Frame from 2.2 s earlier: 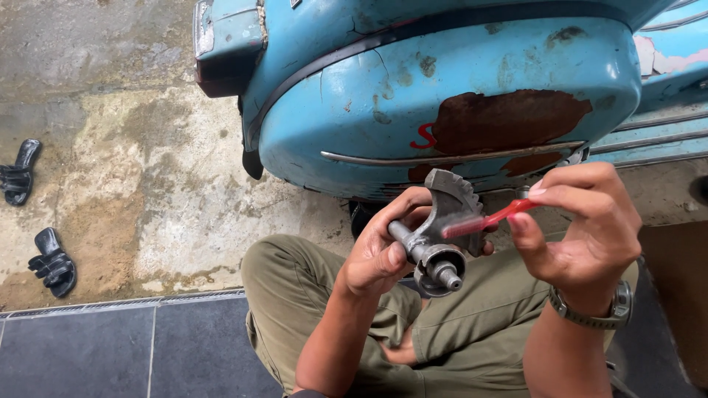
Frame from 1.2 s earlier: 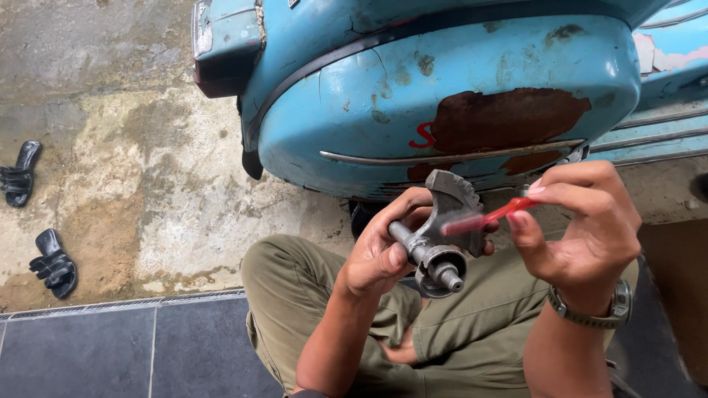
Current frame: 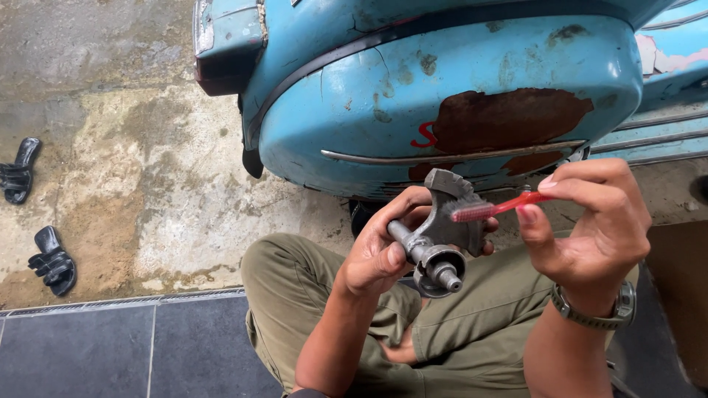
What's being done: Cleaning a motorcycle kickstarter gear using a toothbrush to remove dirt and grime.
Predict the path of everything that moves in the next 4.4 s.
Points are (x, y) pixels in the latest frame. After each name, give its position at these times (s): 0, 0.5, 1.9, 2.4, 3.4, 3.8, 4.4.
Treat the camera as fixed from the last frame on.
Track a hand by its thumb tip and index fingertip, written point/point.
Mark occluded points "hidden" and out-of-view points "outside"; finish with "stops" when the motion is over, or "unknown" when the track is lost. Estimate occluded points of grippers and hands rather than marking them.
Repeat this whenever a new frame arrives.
metal kickstarter gear: (441, 229) (441, 229) (460, 224) (461, 215) (445, 217) (436, 228) (439, 238)
red toothbrush: (510, 203) (492, 217) (510, 202) (520, 187) (497, 203) (491, 210) (495, 219)
left hand: (400, 258)/(453, 201) (401, 256)/(450, 202) (421, 243)/(464, 183) (420, 235)/(466, 177) (411, 245)/(452, 187) (396, 257)/(433, 201) (399, 270)/(432, 208)
right hand: (520, 202)/(549, 188) (510, 208)/(534, 193) (524, 200)/(552, 187) (531, 191)/(558, 177) (508, 206)/(528, 188) (505, 212)/(523, 193) (511, 221)/(531, 204)

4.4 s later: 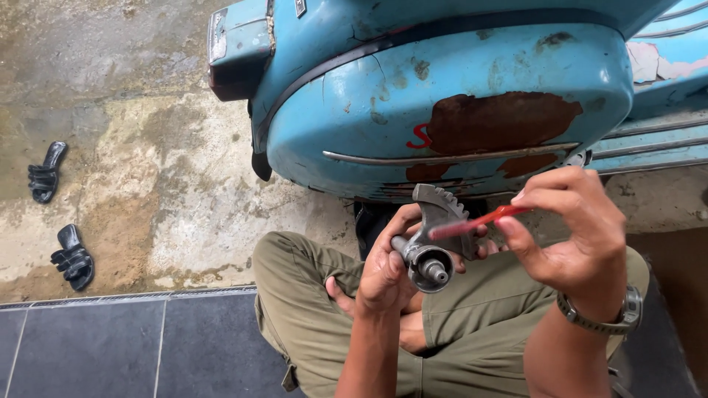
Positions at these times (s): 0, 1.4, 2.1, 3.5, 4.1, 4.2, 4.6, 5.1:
metal kickstarter gear: (435, 234) (429, 240) (427, 239) (422, 238) (413, 234) stops
left hand: (396, 262)/(429, 207) (393, 270)/(428, 210) (390, 271)/(428, 210) (387, 271)/(422, 209) (380, 268)/(404, 208) (379, 268)/(402, 207) (378, 270)/(399, 210) (379, 267)/(405, 205)

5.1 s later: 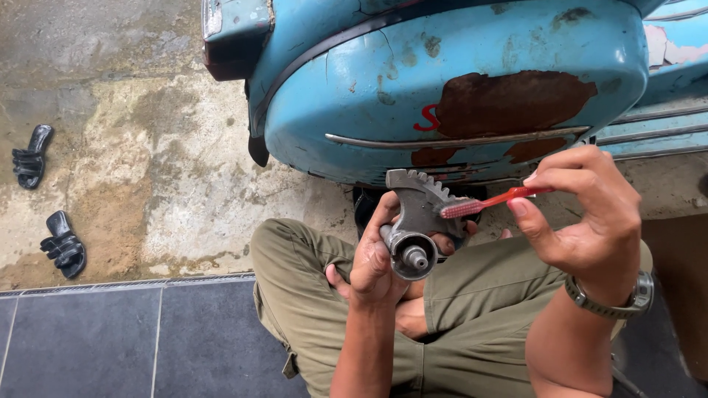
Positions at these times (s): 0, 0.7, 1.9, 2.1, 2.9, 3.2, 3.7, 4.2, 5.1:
metal kickstarter gear: (418, 220) (414, 218) (411, 216) (410, 207) (415, 203) (414, 206) (429, 215) (434, 221) (437, 228)
red toothbrush: (499, 199) (496, 201) (491, 206) (487, 204) (485, 206) (486, 208) (505, 190) (485, 202) (499, 188)
left hand: (384, 255)/(410, 191) (380, 251)/(409, 187) (381, 250)/(397, 186) (378, 242)/(403, 180) (382, 241)/(403, 183) (380, 246)/(401, 186) (385, 234)/(433, 190) (389, 235)/(441, 197) (393, 242)/(445, 197)
right hand: (513, 203)/(531, 187) (510, 206)/(528, 188) (507, 206)/(524, 189) (505, 206)/(521, 188) (500, 209)/(512, 192) (503, 210)/(517, 194) (516, 196)/(530, 182) (499, 202)/(514, 189) (513, 194)/(529, 178)

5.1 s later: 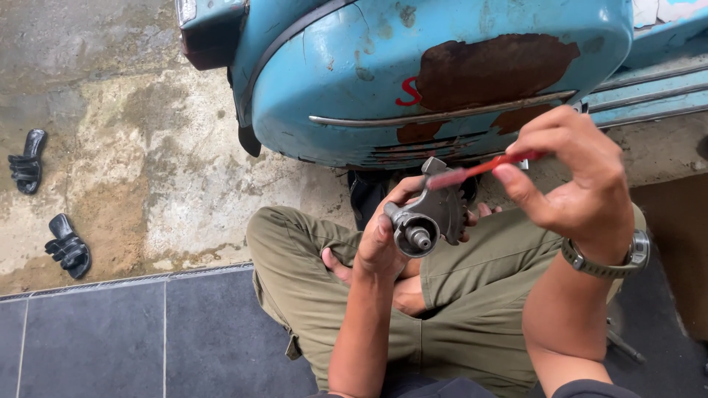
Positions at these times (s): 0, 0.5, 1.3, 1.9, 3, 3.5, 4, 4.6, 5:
metal kickstarter gear: (427, 210) (438, 214) (424, 216) (429, 211) (409, 213) (392, 203) (397, 204) (406, 195) (407, 197)
red toothbrush: (486, 167) (499, 179) (481, 171) (468, 162) hidden hidden hidden (448, 175) (460, 176)
left hand: (384, 226)/(434, 180) (389, 233)/(447, 183) (393, 248)/(424, 172) (421, 245)/(418, 166) (397, 247)/(400, 159) (379, 237)/(379, 154) (382, 237)/(386, 154) (396, 226)/(401, 149) (404, 227)/(408, 159)
right hand: (500, 172)/(514, 155) (513, 181)/(528, 162) (484, 178)/(483, 159) (465, 172)/(461, 155) unknown

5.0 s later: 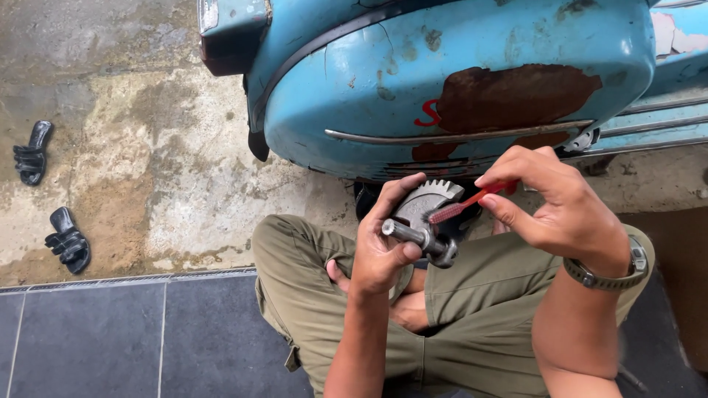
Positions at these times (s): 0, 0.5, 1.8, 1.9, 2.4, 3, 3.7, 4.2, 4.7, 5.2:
red toothbrush: (476, 198) (475, 186) (482, 199) (486, 194) (491, 187) (484, 183) (476, 200) (472, 210) (478, 197) (479, 194)
left hand: (420, 253)/(423, 178) (406, 246)/(412, 167) (434, 275)/(410, 175) (433, 273)/(408, 175) (439, 269)/(399, 176) (436, 239)/(396, 172) (450, 261)/(405, 176) (449, 259)/(408, 177) (453, 265)/(406, 177) (448, 259)/(407, 178)
right hand: (486, 208)/(482, 190) (487, 197)/(486, 179) (500, 206)/(494, 186) (507, 200)/(500, 183) (509, 195)/(508, 176) (500, 192)/(498, 175) (493, 204)/(490, 186) (491, 212)/(486, 193) (494, 205)/(493, 185) (493, 200)/(497, 178)

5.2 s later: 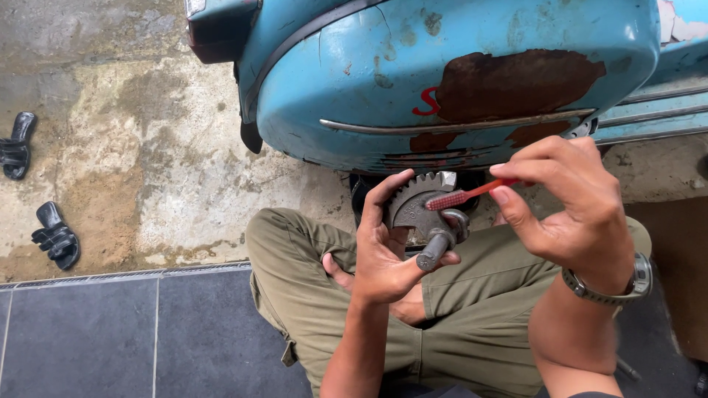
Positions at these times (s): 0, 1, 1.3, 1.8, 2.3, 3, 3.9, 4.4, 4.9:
red toothbrush: (480, 190) (474, 206) (470, 207) (478, 197) (479, 197) (474, 205) (478, 200) stops
right hand: (494, 196)/(499, 174) (489, 208)/(490, 188) (486, 207)/(488, 189) (492, 199)/(497, 180) (495, 201)/(498, 179) (489, 207)/(493, 182) (493, 200)/(500, 181) stops

